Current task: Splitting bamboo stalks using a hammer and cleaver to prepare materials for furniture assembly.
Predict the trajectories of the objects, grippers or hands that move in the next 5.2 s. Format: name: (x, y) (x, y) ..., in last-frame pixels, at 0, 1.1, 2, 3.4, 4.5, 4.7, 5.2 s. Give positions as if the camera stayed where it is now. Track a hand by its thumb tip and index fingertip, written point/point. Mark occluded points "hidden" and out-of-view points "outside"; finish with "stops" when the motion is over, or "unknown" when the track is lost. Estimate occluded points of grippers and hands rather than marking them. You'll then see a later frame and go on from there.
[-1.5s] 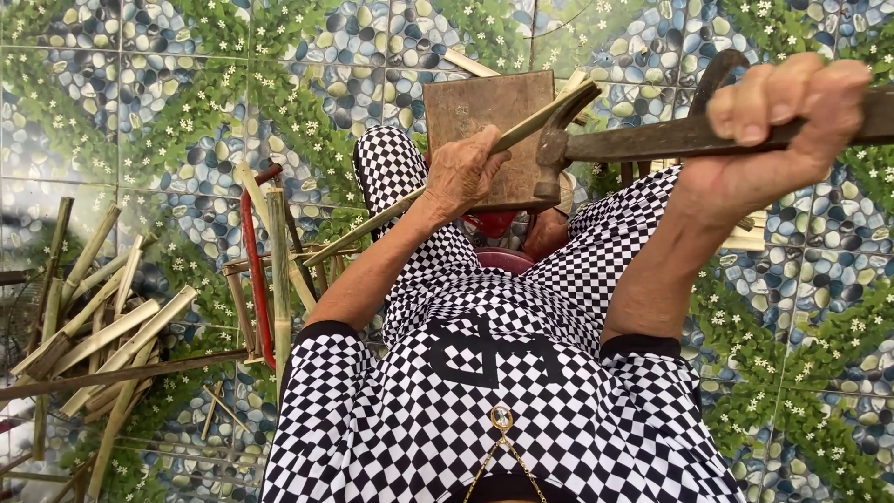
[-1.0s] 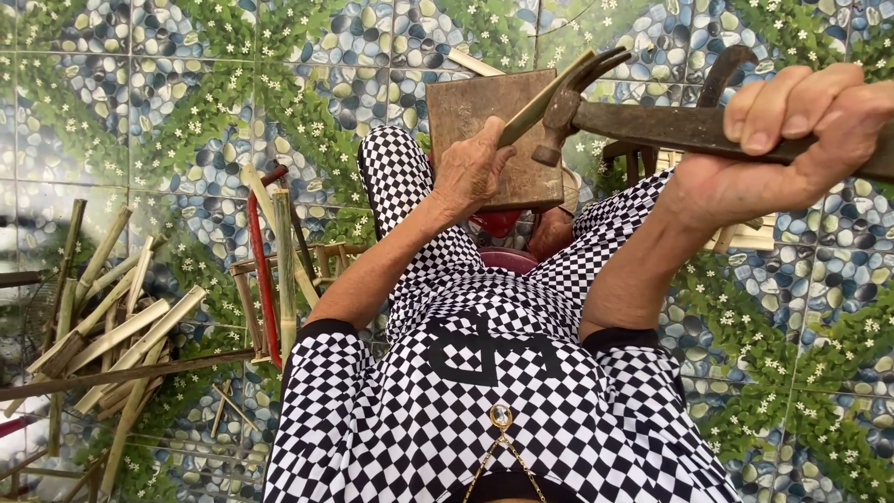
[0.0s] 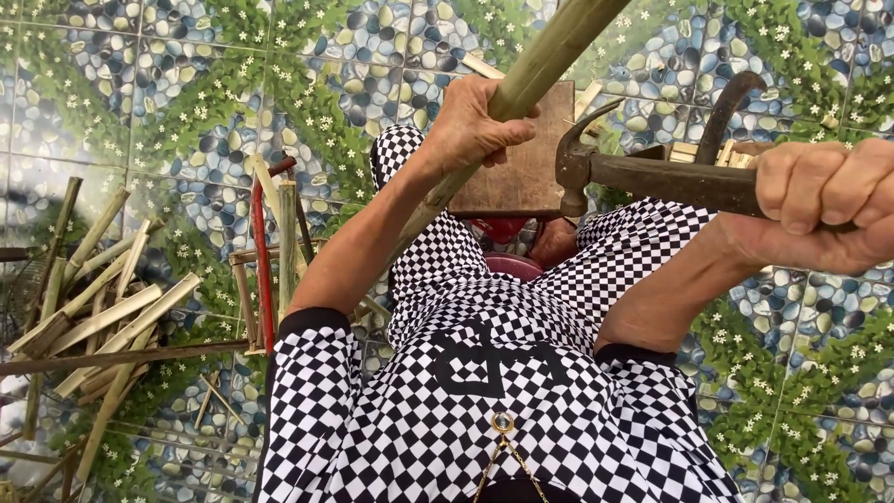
claw hammer with wooden handle: (691, 184) (564, 210) (504, 206) stops
long split bamboo strip: (482, 133) (466, 132) (443, 146) (416, 164) (449, 166) (444, 160) (450, 167)
left hand: (536, 127)/(533, 121) (516, 126)/(507, 129) (484, 143)/(480, 145) (466, 162)/(463, 156) (500, 168)/(492, 164) (500, 154)/(498, 145) (515, 169)/(498, 157)
right hand: outside/(852, 227) (533, 218)/(538, 226) (462, 240)/(453, 228) (528, 140)/(525, 137) (598, 141)/(600, 119) (611, 147)/(611, 127) (612, 149)/(613, 130)

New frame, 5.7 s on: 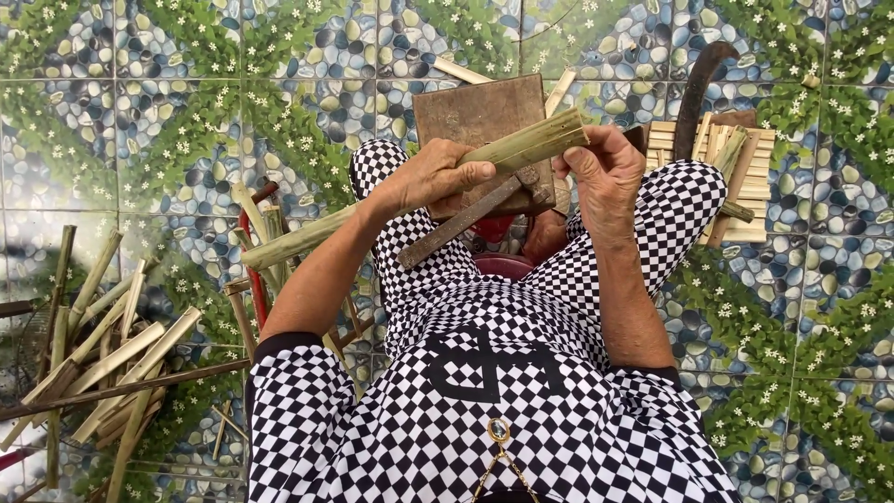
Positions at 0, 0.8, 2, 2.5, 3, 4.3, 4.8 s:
claw hammer with wooden handle: (472, 214) (472, 214) (604, 174) (576, 131) (573, 127) (587, 117) (568, 127)
long split bamboo strip: (426, 184) (428, 137) (420, 140) stops
left hand: (499, 170)/(470, 193) (509, 117)/(518, 72) (510, 117)/(502, 101) (508, 116)/(507, 91) stops
right hand: (567, 145)/(573, 133) (465, 225)/(469, 227) (579, 194)/(596, 177) (558, 143)/(560, 132) (554, 141)/(555, 132) (568, 126)/(569, 120) (555, 133)/(558, 126)

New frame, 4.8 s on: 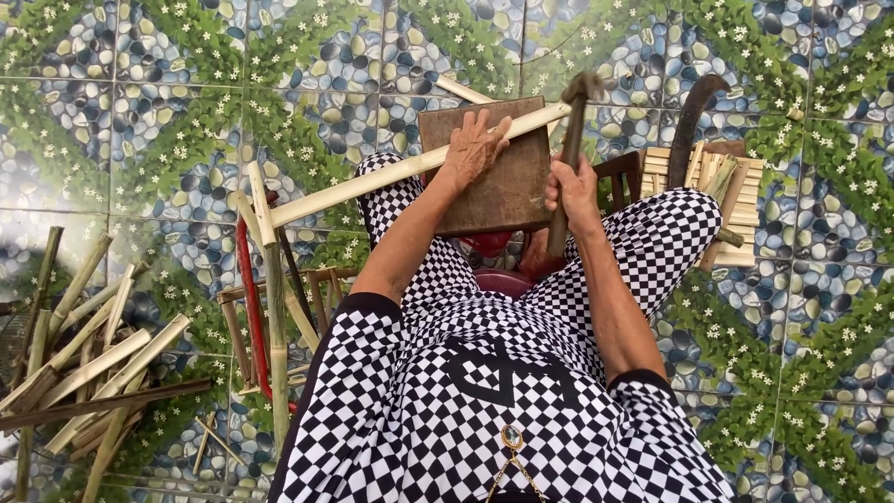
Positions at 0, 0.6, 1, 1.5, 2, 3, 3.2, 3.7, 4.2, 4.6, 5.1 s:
claw hammer with wooden handle: (570, 156) (588, 148) (582, 148) (586, 158) (562, 252) (570, 220) (592, 215) (657, 192) (656, 189) (656, 192) (683, 187)
long split bamboo strip: (419, 163) (422, 165) (420, 164) (421, 162) (425, 167) (408, 194) (420, 203) (434, 240) (437, 242) (438, 245) (457, 257)
left hand: (506, 141)/(508, 119) (509, 142)/(507, 120) (506, 143)/(506, 121) (505, 137)/(503, 120) (474, 123)/(481, 142) (445, 162)/(447, 181) (454, 175)/(457, 196) (476, 207)/(472, 231) (480, 211)/(476, 235) (480, 215)/(477, 238) (483, 236)/(487, 241)
right hand: (556, 161)/(559, 154) (575, 150)/(576, 147) (567, 155)/(568, 149) (569, 169)/(572, 163) (551, 261)/(559, 216) (550, 228)/(553, 212) (570, 207)/(570, 220) (710, 161)/(675, 181) (712, 154)/(681, 175) (714, 154)/(683, 176) (793, 160)/(758, 172)

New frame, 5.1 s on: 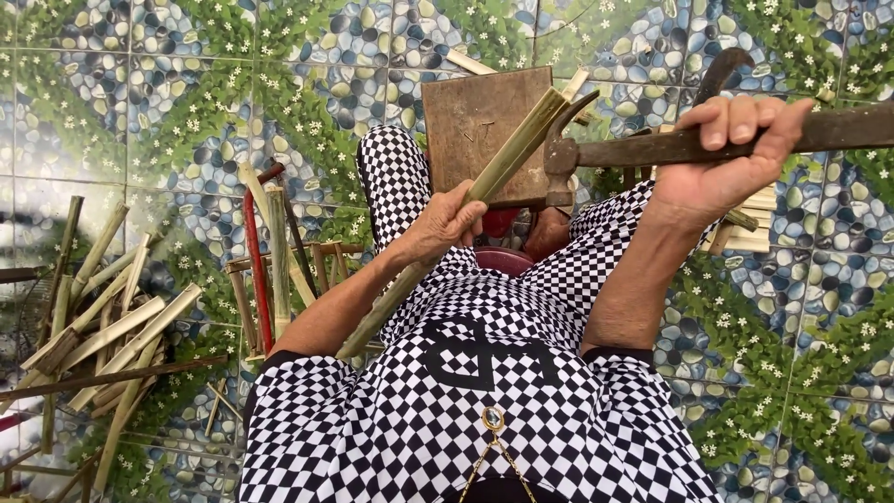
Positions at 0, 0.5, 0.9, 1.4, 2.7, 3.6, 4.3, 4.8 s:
claw hammer with wooden handle: (684, 145) (718, 171) (730, 168) (749, 173) (761, 160) (766, 183) (770, 192) (752, 207)
long split bamboo strip: (454, 224) (466, 234) (459, 215) (473, 211) (476, 212) (465, 234) stops
left hand: (480, 202)/(484, 208) (488, 228)/(489, 232) (489, 203)/(483, 209) (503, 194)/(493, 196) (497, 205)/(495, 212) (482, 231)/(482, 242) (468, 231)/(462, 262) (466, 234)/(461, 262)
right hand: (804, 113)/(765, 128) (797, 145)/(759, 170) (859, 168)/(792, 183) (889, 193)/(817, 207) outside/(841, 193) outside/(829, 224) (840, 224)/(819, 213) (835, 256)/(814, 252)

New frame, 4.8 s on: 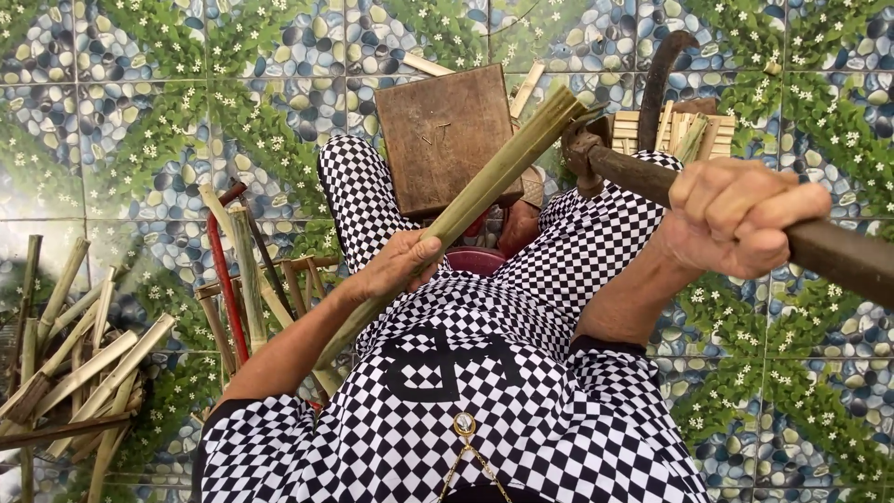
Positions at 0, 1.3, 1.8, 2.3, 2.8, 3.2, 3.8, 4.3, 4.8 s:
claw hammer with wooden handle: (698, 196) (707, 214) (712, 206) (735, 172) (705, 84) (689, 119) (734, 160) (712, 155) (688, 104)
long split bamboo strip: (433, 240) (420, 247) (424, 254) (432, 215) (447, 188) (445, 193) (449, 213) (441, 219) (451, 220)
left hand: (433, 242)/(432, 269) (420, 245)/(441, 262) (428, 248)/(444, 271) (432, 214)/(440, 232) (471, 186)/(470, 175) (471, 187)/(466, 187) (471, 218)/(477, 209) (460, 226)/(454, 224) (463, 226)/(446, 218)
right hand: (777, 239)/(760, 235) (809, 269)/(778, 258) (820, 244)/(788, 239) outside/(883, 205) (867, 88)/(819, 112) (830, 137)/(768, 165) (893, 199)/(848, 220) (689, 167)/(697, 185) (613, 98)/(630, 113)

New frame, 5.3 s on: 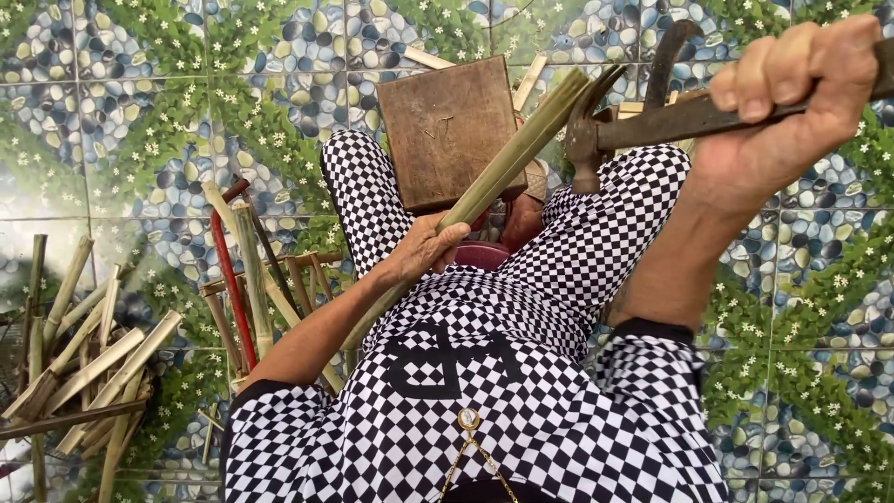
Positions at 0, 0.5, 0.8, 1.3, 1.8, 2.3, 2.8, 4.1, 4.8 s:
claw hammer with wooden handle: (705, 116) (706, 89) (694, 92) (685, 101) (666, 127) (725, 122) (736, 126) (726, 150) (730, 165)
long split bamboo strip: (454, 224) (467, 180) (463, 174) (461, 171) (465, 178) (468, 188) (463, 202) (457, 196) (474, 197)
left hand: (467, 226)/(470, 232) (491, 170)/(482, 195) (486, 162)/(477, 190) (485, 159)/(479, 186) (488, 165)/(484, 189) (481, 189)/(488, 200) (472, 202)/(467, 232) (457, 196)/(470, 218) (477, 186)/(473, 227)
right hand: (851, 40)/(809, 80) (836, 99)/(778, 120) (818, 98)/(749, 122) (794, 117)/(737, 130) (773, 148)/(723, 160) (883, 172)/(819, 189) outside/(844, 205) outside/(831, 228) (831, 264)/(802, 220)

